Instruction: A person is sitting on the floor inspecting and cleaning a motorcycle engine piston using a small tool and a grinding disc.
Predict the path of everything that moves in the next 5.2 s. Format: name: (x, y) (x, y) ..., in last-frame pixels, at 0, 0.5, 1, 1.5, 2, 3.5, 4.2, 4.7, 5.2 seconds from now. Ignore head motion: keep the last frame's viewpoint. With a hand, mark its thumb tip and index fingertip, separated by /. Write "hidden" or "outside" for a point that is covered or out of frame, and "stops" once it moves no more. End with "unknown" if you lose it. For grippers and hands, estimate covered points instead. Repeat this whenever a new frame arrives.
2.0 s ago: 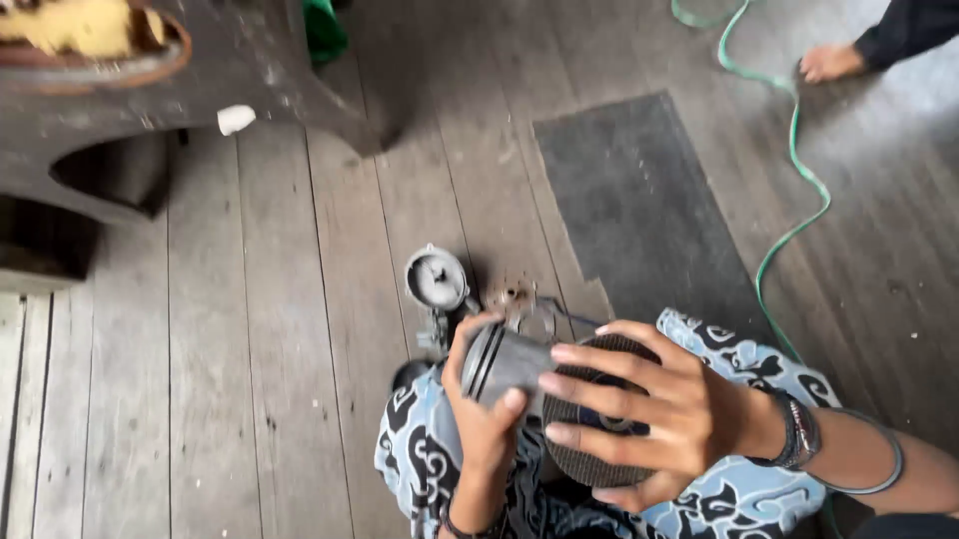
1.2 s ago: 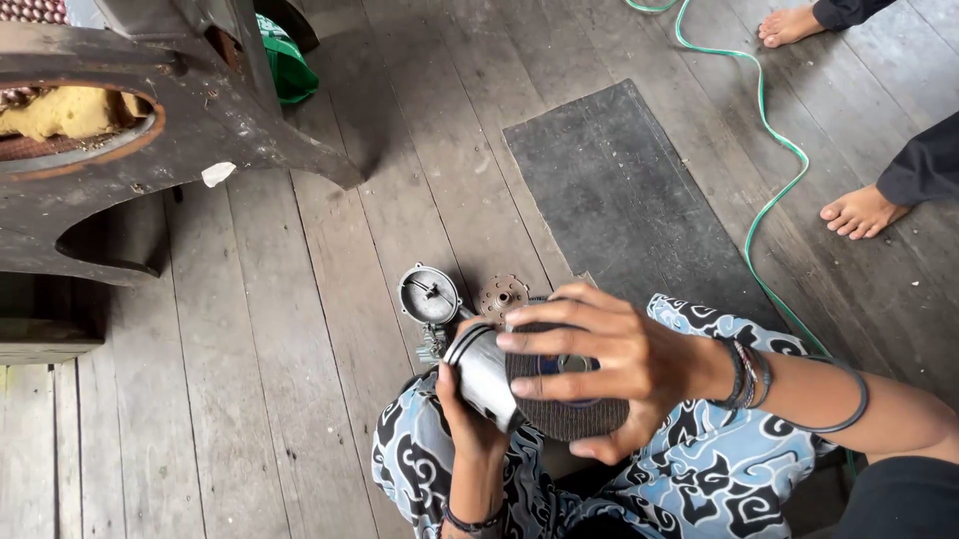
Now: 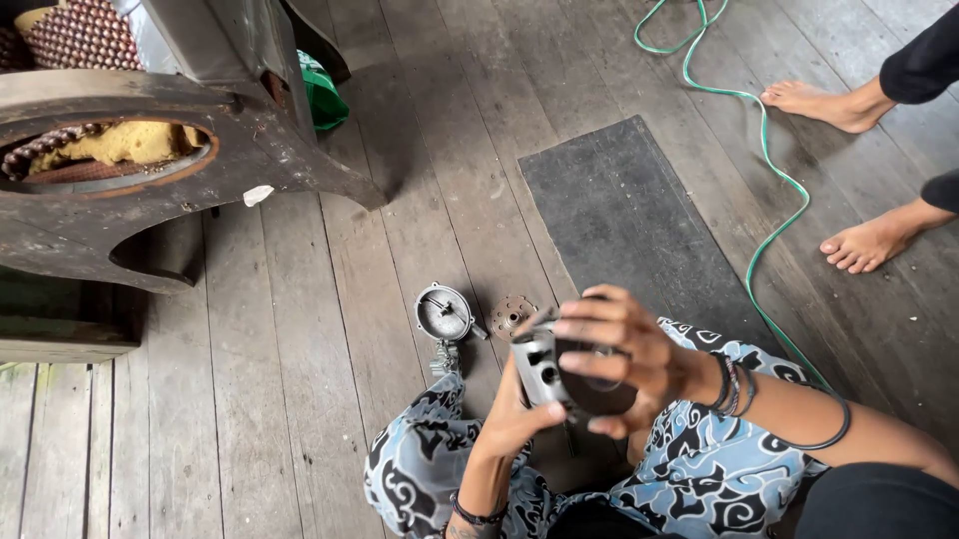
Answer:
grey metal engine piston: (542, 364) (581, 333) (559, 353) (547, 361) (542, 352) (545, 366) (545, 374) stops
dark grinding disc with blue label: (596, 367) (633, 360) (615, 358) (613, 358) (583, 391) (597, 416) (614, 371) (603, 397) (581, 438)
left hand: (565, 411)/(546, 314) (597, 369)/(594, 281) (553, 360)/(580, 297) (534, 363)/(560, 309) (537, 351)/(550, 299) (533, 374)/(561, 313) (530, 380)/(564, 319) (524, 375)/(547, 317) (523, 381)/(545, 324)
right hand: (589, 424)/(564, 362) (605, 416)/(588, 373) (600, 412)/(574, 364) (595, 409)/(571, 367) (574, 442)/(542, 410) (582, 458)/(552, 435) (594, 426)/(568, 381) (582, 448)/(556, 405) (576, 485)/(542, 462)

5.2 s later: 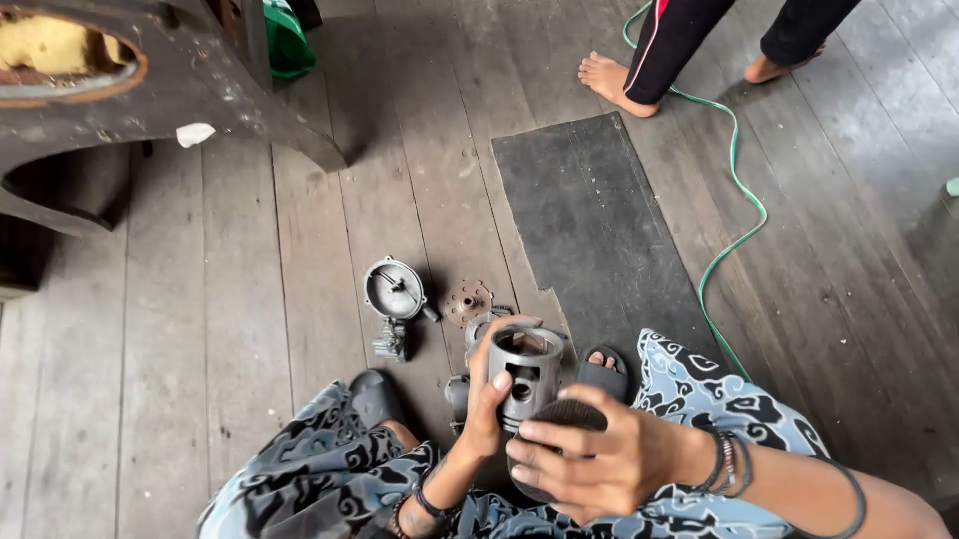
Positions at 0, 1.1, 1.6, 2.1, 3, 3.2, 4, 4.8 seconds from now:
grey metal engine piston: (524, 374) (537, 367) (557, 364) (559, 345) (553, 349) (553, 356) (587, 374) (568, 352)
dark grinding disc with blue label: (560, 449) (610, 397) (614, 421) (626, 417) (636, 407) (650, 380) (636, 430) (665, 333)
left hand: (509, 384)/(535, 322) (536, 382)/(530, 308) (555, 374)/(558, 313) (548, 367)/(520, 307) (545, 379)/(509, 321) (548, 385)/(517, 326) (579, 401)/(563, 333) (573, 374)/(563, 316)
right hand: (550, 498)/(517, 471) (581, 454)/(568, 406) (584, 476)/(571, 434) (589, 462)/(584, 425) (595, 443)/(593, 426) (609, 451)/(608, 391) (598, 464)/(588, 445) (667, 383)/(636, 321)

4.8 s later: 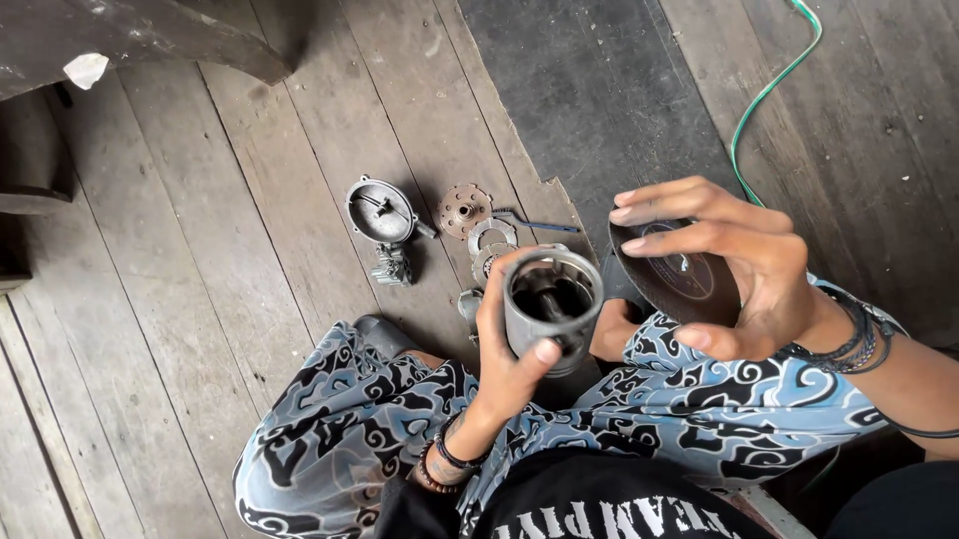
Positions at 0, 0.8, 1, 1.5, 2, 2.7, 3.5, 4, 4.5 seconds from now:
grey metal engine piston: (553, 307) (563, 373) (594, 358) (604, 365) (559, 332) (492, 319) (489, 355) (504, 347) (504, 369)
dark grinding disc with blue label: (676, 268) (681, 318) (698, 324) (717, 347) (752, 321) (574, 315) (603, 265) (597, 316) (594, 368)
left hand: (559, 344)/(544, 254) (591, 432)/(560, 313) (642, 403)/(581, 288) (651, 414)/(576, 279) (575, 389)/(513, 250) (455, 334)/(470, 267) (461, 377)/(467, 288) (450, 366)/(486, 282) (487, 406)/(507, 290)
right hand: (680, 333)/(636, 257) (684, 403)/(641, 330) (694, 407)/(653, 323) (713, 437)/(670, 363) (735, 407)/(703, 323) (546, 393)/(518, 338) (568, 345)/(548, 297) (569, 394)/(544, 338) (558, 409)/(530, 404)

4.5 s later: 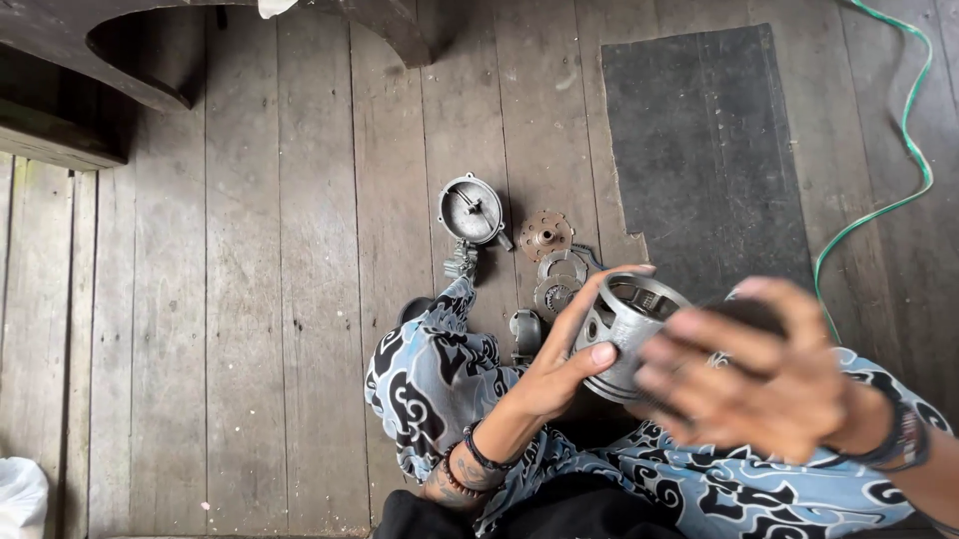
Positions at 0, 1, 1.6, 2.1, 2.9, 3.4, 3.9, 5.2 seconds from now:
grey metal engine piston: (629, 335) (620, 324) (615, 327) (620, 332) (653, 326) (650, 333) (636, 333) (567, 320)
dark grinding disc with blue label: (710, 364) (669, 374) (689, 364) (676, 379) (697, 367) (710, 365) (710, 357) (684, 329)
left hand: (617, 356)/(644, 272) (598, 358)/(620, 264) (628, 386)/(620, 266) (639, 396)/(620, 267) (666, 398)/(646, 269) (659, 406)/(647, 269) (648, 410)/(635, 276) (559, 343)/(549, 274)
right hand: (653, 397)/(638, 378) (635, 402)/(622, 375) (643, 401)/(630, 372) (634, 408)/(623, 379) (663, 402)/(653, 366) (669, 402)/(663, 362) (662, 401)/(653, 365) (650, 392)/(634, 321)

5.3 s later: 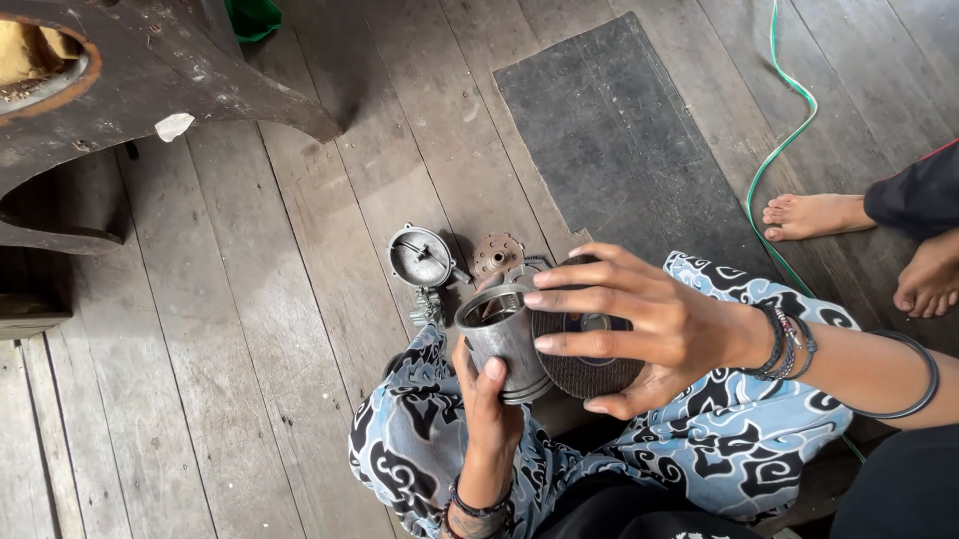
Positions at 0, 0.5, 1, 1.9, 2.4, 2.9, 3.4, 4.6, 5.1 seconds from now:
grey metal engine piston: (503, 344) (540, 353) hidden hidden hidden hidden hidden hidden hidden
dark grinding disc with blue label: (592, 328) (635, 292) (593, 339) (531, 342) (527, 343) (529, 342) (523, 342) (525, 347) (515, 340)
left hand: (501, 371)/(481, 310) (554, 386)/(532, 288) (520, 383)/(546, 318) (495, 369)/(510, 312) (491, 367)/(506, 317) (495, 367)/(506, 314) (489, 369)/(502, 316) (489, 379)/(501, 343) (488, 378)/(489, 337)
right hand: (584, 400)/(547, 343) (613, 380)/(583, 304) (642, 428)/(580, 330) (729, 331)/(775, 326) (731, 330)/(775, 320) (728, 332)/(773, 320) (730, 331)/(776, 323) (742, 255)/(782, 233) (570, 332)/(542, 255)

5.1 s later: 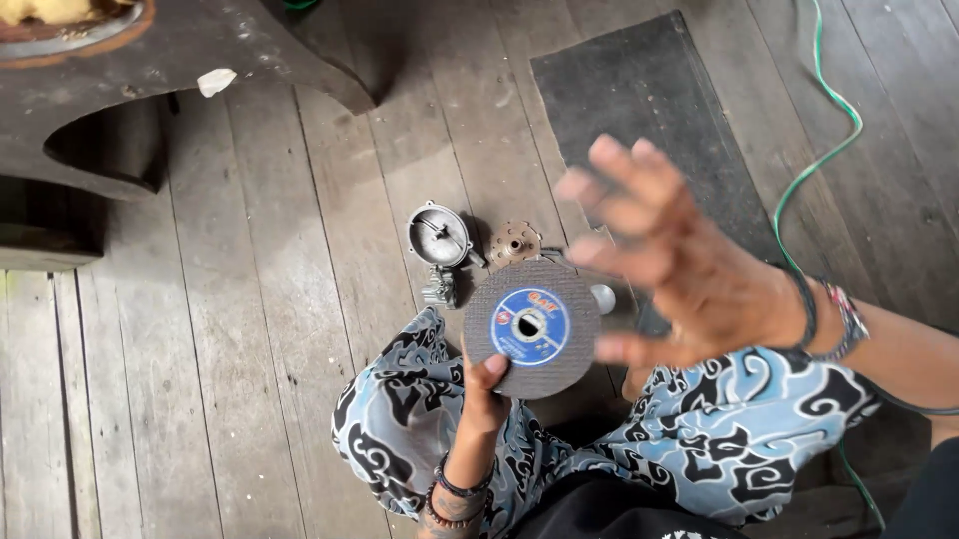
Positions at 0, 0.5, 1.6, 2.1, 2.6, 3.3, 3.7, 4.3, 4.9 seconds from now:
grey metal engine piston: hidden (551, 382) (526, 350) (507, 325) (510, 347) (508, 344) (522, 357) (504, 351) (512, 354)
dark grinding disc with blue label: (530, 328) (562, 324) (580, 371) (598, 324) (570, 390) (566, 375) (600, 345) (600, 338) (604, 374)
left hand: (499, 363)/(505, 322) (555, 359)/(533, 307) (484, 336)/(518, 301) (486, 348)/(487, 286) (497, 351)/(515, 308) (506, 350)/(527, 298) (515, 376)/(534, 316) (483, 386)/(507, 320) (541, 404)/(475, 333)
right hand: (597, 329)/(581, 246) (560, 405)/(507, 327) (571, 423)/(533, 387) (583, 412)/(556, 350) (575, 449)/(525, 407) (577, 443)/(517, 399) (593, 433)/(552, 388) (579, 429)/(547, 389) (600, 452)/(561, 400)

